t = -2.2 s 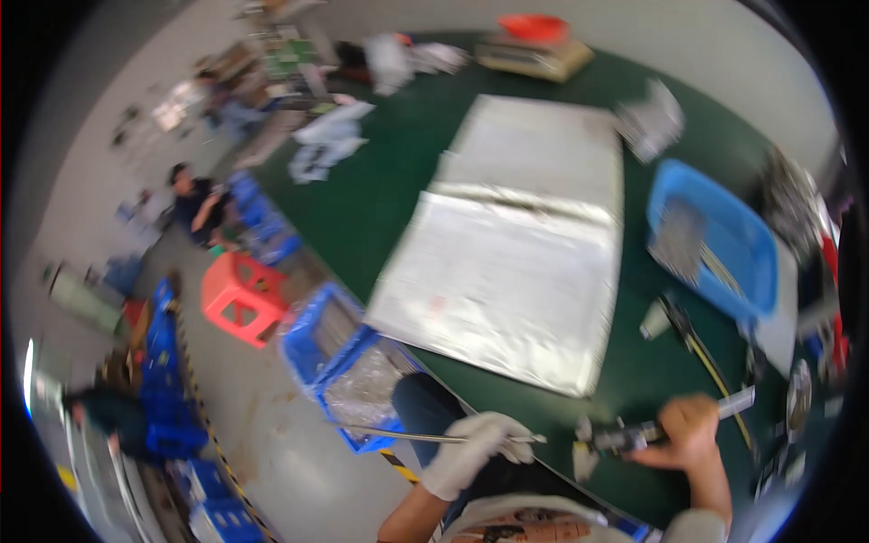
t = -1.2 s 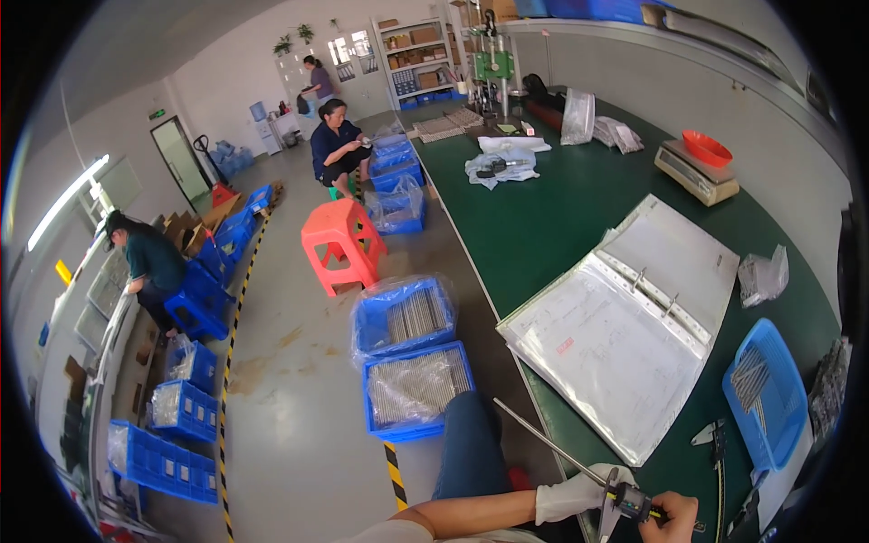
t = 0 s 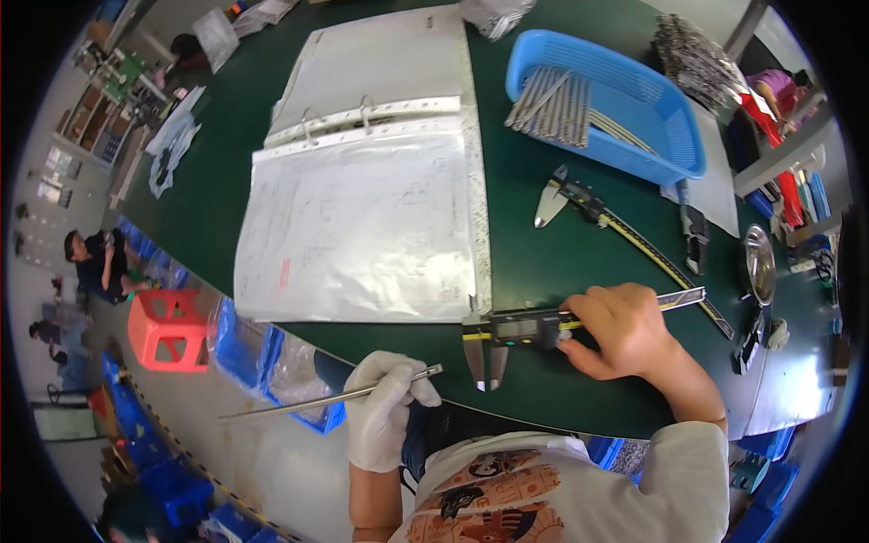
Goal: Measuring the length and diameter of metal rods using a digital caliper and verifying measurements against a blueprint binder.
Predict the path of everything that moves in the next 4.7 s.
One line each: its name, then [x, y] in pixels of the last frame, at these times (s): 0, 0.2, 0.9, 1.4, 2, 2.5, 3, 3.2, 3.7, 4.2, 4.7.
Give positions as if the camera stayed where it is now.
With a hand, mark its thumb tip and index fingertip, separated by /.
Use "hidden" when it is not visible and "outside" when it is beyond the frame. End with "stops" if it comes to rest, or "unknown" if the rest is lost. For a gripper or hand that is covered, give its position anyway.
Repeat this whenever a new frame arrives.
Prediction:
long metal rod: [333, 398] [333, 407] [338, 424] [345, 435] [350, 426] [356, 438] [355, 442] [356, 442] [359, 438] [350, 436] [347, 419]
shorter digital caliper: [563, 322] [561, 352] [560, 364] [567, 371] [568, 365] [568, 374] [567, 378] [568, 379] [565, 380] [564, 371] [565, 349]
left hand: [398, 370]/[408, 369] [407, 374]/[418, 373] [423, 394]/[429, 392] [432, 406]/[438, 406] [437, 399]/[443, 397] [438, 413]/[444, 410] [437, 417]/[444, 414] [438, 418]/[445, 415] [435, 415]/[441, 414] [435, 406]/[442, 405] [427, 384]/[437, 383]
right hand: [561, 343]/[575, 315] [562, 366]/[564, 323] [560, 377]/[555, 328] [564, 383]/[565, 338] [565, 376]/[569, 333] [566, 379]/[568, 340] [566, 383]/[572, 345] [566, 385]/[573, 346] [564, 385]/[572, 347] [560, 381]/[566, 341] [553, 369]/[589, 340]

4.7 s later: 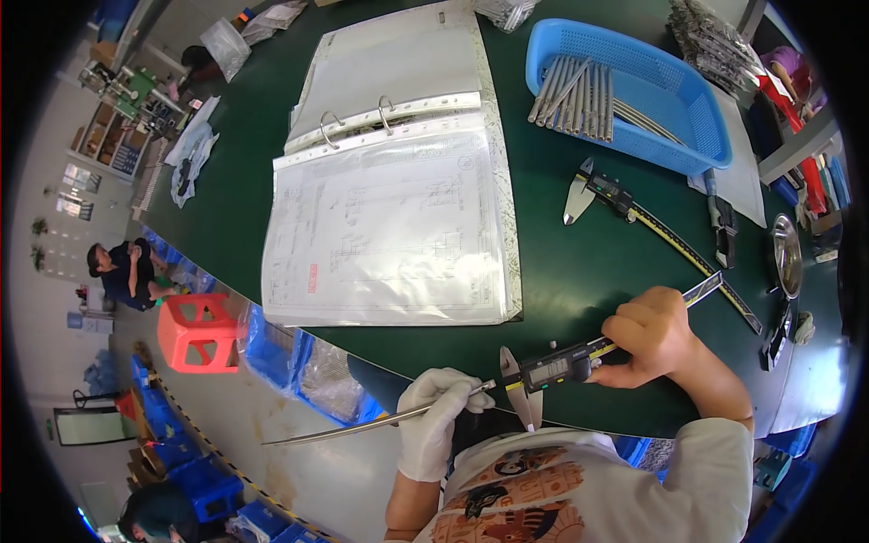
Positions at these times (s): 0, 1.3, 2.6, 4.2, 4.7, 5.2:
long metal rod: [380, 422] [372, 403] [388, 429] [437, 301] stops
shorter digital caliper: [597, 349] [599, 358] [728, 131] hidden hidden hidden
left hand: [461, 386]/[470, 385] [431, 375]/[438, 387] [418, 384]/[474, 411] [323, 314]/[315, 298] [331, 296]/[323, 284] [336, 302]/[327, 280]
right hand: [586, 370]/[622, 340] [589, 376]/[596, 331] [739, 149]/[740, 148] [577, 316]/[587, 306] [566, 311]/[570, 297] [574, 316]/[584, 312]

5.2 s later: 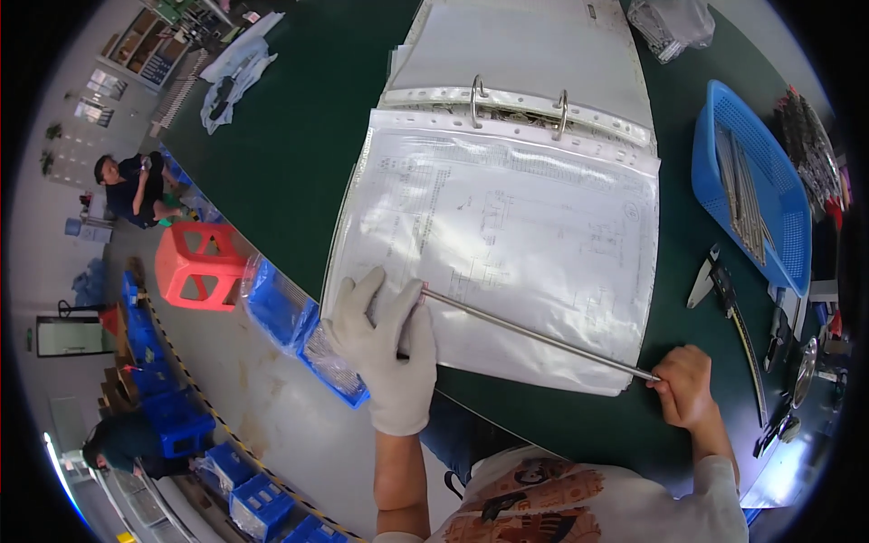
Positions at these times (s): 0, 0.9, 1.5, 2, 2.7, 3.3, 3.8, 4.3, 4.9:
long metal rod: [540, 338] [533, 401] [537, 389] stops
left hand: [415, 315]/[414, 290] [391, 375]/[405, 355] [402, 368]/[410, 353] [407, 376]/[407, 347] [412, 384]/[414, 359] [397, 385]/[392, 372] [403, 396]/[403, 370] [443, 403]/[442, 387] [443, 402]/[434, 389]
right hand: [649, 384]/[656, 381] [647, 423]/[664, 413] [660, 413]/[671, 406] [655, 411]/[664, 402] [665, 412]/[675, 403] [664, 409]/[676, 400] unknown

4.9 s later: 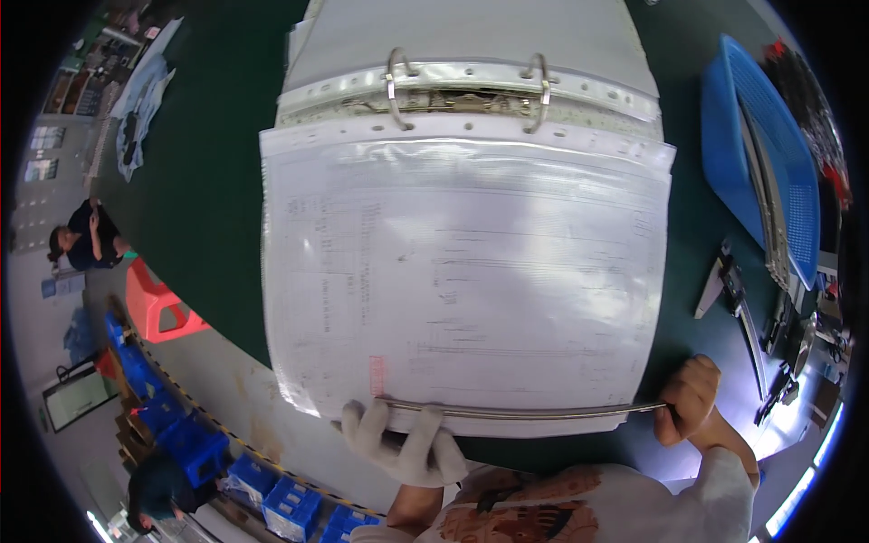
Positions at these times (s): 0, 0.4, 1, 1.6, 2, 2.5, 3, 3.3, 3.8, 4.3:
long metal rod: [527, 414] [518, 416] [512, 406] [507, 404] [509, 411] stops
left hand: [428, 442]/[416, 431] [424, 447]/[412, 409] [505, 441]/[511, 408] [562, 436]/[575, 407] [578, 431]/[600, 412] [590, 432]/[605, 414] [582, 427]/[593, 420] [571, 434]/[589, 421] [577, 431]/[591, 422] [582, 428]/[599, 422]
right hand: [658, 406]/[669, 398] [648, 410]/[656, 402] [636, 403]/[645, 395] [641, 399]/[646, 393] [643, 403]/[648, 395] [646, 407]/[650, 397] [640, 405]/[646, 398] [638, 410]/[646, 400] [643, 406]/[649, 398] [646, 409]/[650, 397]

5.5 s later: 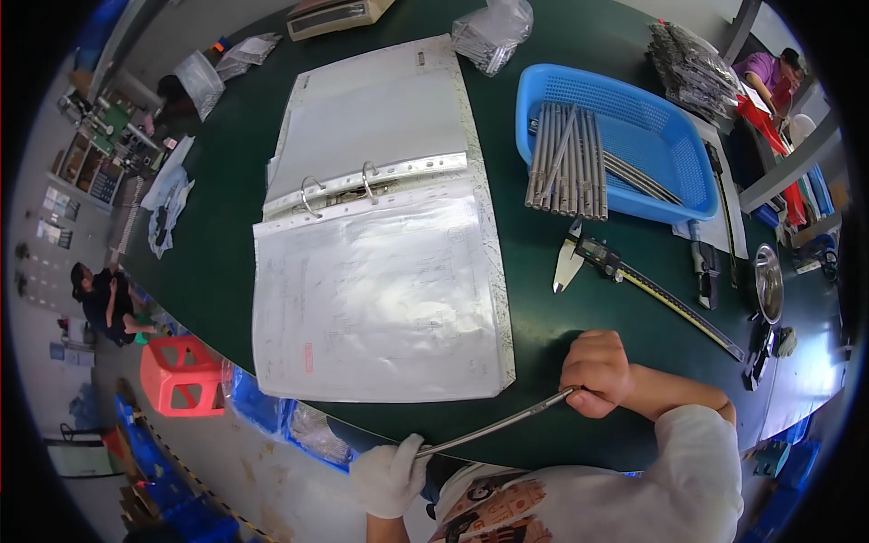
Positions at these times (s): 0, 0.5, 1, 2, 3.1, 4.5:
long metal rod: [482, 432] [409, 442] [352, 405] [410, 403] [414, 407] [431, 397]
left hand: [422, 449]/[414, 436] [403, 457]/[397, 446] [389, 459]/[383, 432] [416, 463]/[423, 438] [413, 460]/[421, 440] [409, 456]/[421, 438]
right hand: [565, 396]/[567, 388] [553, 392]/[566, 389] [551, 386]/[571, 386] [547, 382]/[565, 382] [556, 380]/[548, 381] [543, 374]/[539, 369]

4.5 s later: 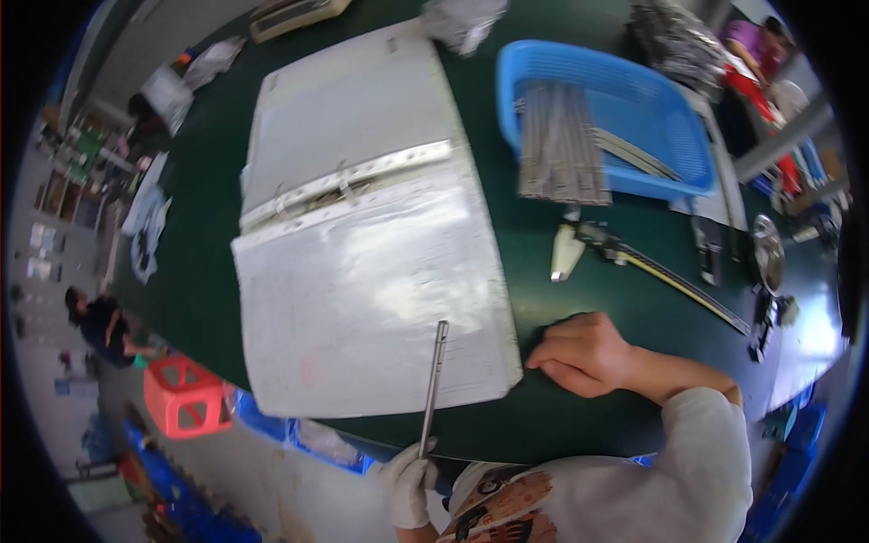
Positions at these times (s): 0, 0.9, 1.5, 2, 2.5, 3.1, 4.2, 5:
long metal rod: [430, 400] [397, 316] [403, 304] hidden hidden hidden hidden hidden
left hand: [417, 463]/[427, 443] [341, 339]/[335, 324] [327, 331]/[323, 306] [348, 311]/[343, 287] unknown
right hand: [542, 368]/[537, 363] [702, 321]/[705, 315] [743, 253]/[740, 245] [758, 235]/[761, 230] [734, 259]/[737, 265] [737, 256]/[743, 273] [739, 252]/[740, 246] [736, 271]/[742, 274]

